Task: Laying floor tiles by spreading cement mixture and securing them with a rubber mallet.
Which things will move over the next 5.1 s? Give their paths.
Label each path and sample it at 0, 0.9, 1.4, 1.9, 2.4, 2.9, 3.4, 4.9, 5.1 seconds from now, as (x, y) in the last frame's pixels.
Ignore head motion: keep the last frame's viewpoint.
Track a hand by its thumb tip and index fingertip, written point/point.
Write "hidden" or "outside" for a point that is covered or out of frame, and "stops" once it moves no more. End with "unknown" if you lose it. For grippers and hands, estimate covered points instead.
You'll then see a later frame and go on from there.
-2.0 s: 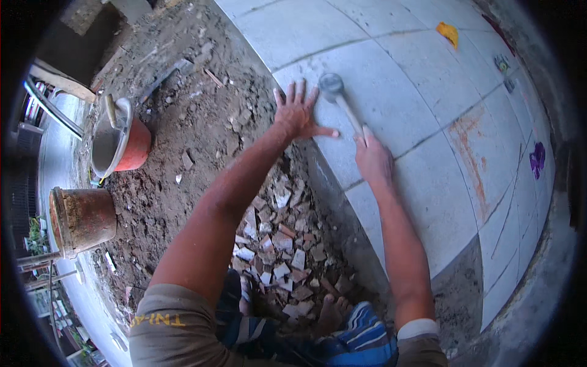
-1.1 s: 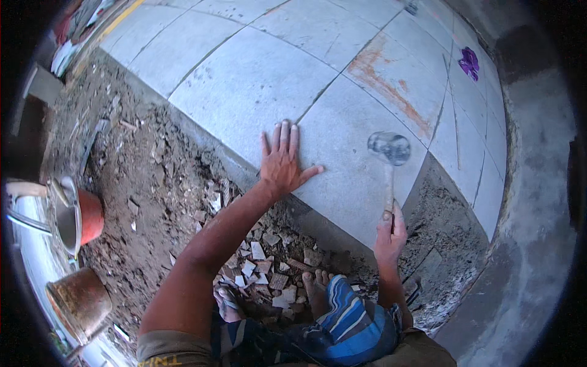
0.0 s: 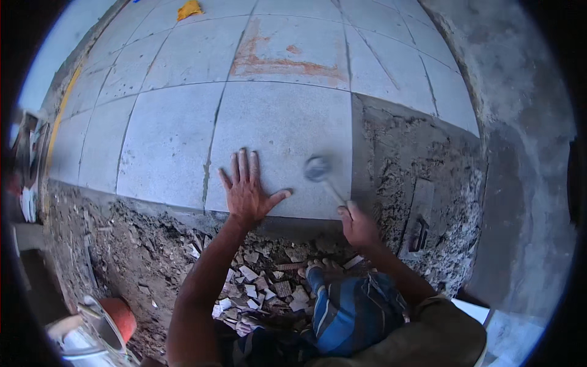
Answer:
rubber mallet with wooden handle: (327, 183) (340, 171) (337, 156) (358, 169) (322, 167) (292, 108) (292, 108) (285, 91) (308, 108)
right hand: (343, 213)/(346, 206) (332, 210)/(334, 202) (347, 198)/(350, 188) (360, 202)/(356, 202) (347, 197)/(347, 188) (308, 138)/(314, 141) (310, 144)/(312, 149) (302, 118)/(305, 128) (323, 142)/(320, 148)

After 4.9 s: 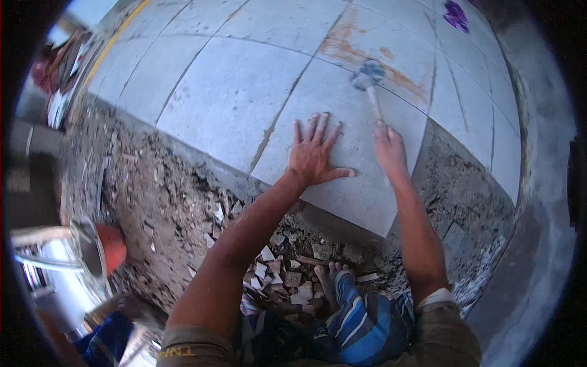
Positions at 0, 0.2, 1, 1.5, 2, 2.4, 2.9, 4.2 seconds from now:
rubber mallet with wooden handle: (371, 92) (389, 117) (353, 132) (362, 185) (350, 222) (347, 208) (363, 159) (375, 96)
left hand: (352, 173)/(335, 120) (341, 160)/(309, 118) (326, 158)/(284, 123) (323, 159)/(283, 124) (329, 174)/(309, 126) (327, 177)/(313, 134) unknown
right hand: (379, 124)/(376, 134) (392, 156)/(384, 160) (367, 164)/(370, 167) (372, 217)/(373, 216) (363, 254)/(366, 247) (362, 243)/(367, 235) (376, 196)/(377, 194) (382, 130)/(385, 135)

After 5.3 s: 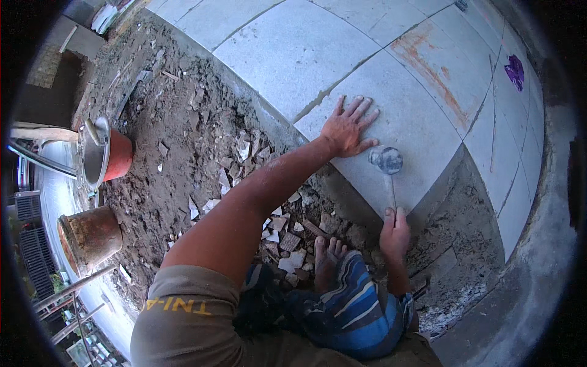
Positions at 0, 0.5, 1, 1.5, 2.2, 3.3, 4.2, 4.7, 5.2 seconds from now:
rubber mallet with wooden handle: (389, 178) (388, 182) (415, 122) (419, 106) (417, 102) (398, 119) (406, 141) (406, 141) (409, 145)
right hand: (387, 213)/(390, 213) (388, 215)/(391, 215) (416, 153)/(419, 157) (418, 136)/(419, 142) (416, 133)/(418, 139) (397, 155)/(402, 153) (399, 179)/(401, 177) (401, 176)/(401, 175) (401, 179)/(398, 180)

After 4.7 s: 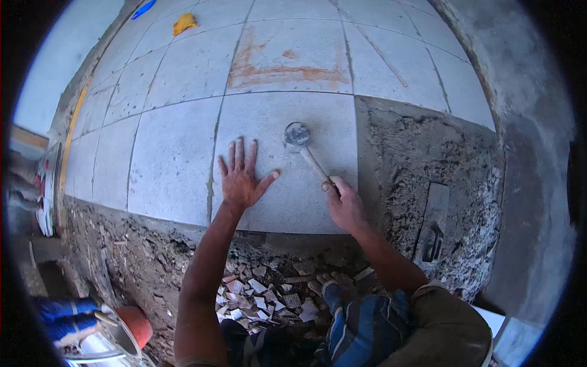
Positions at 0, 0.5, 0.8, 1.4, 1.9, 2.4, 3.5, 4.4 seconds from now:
rubber mallet with wooden handle: (305, 152) (313, 151) (320, 147) (345, 158) (320, 195) (295, 141) (277, 118) (262, 150)
right hand: (326, 185)/(329, 180) (330, 185)/(332, 184) (333, 182)/(335, 186) (355, 198)/(352, 196) (340, 223)/(343, 213) (319, 171)/(324, 164) (298, 146)/(303, 143) (290, 176)/(294, 170)

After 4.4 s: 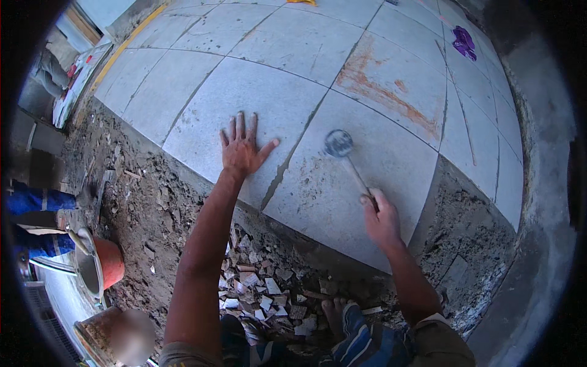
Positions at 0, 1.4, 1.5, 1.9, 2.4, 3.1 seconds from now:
rubber mallet with wooden handle: (347, 161) (381, 176) (381, 177) (380, 167) (377, 152) (380, 133)
left hand: (278, 142)/(251, 113) (336, 198)/(323, 156) (336, 197)/(322, 156) (353, 205)/(342, 161) (352, 204)/(341, 161) unknown
right hand: (364, 199)/(367, 195) (388, 216)/(391, 211) (388, 217)/(391, 211) (392, 203)/(397, 194) (388, 189)/(393, 180) (390, 172)/(389, 168)

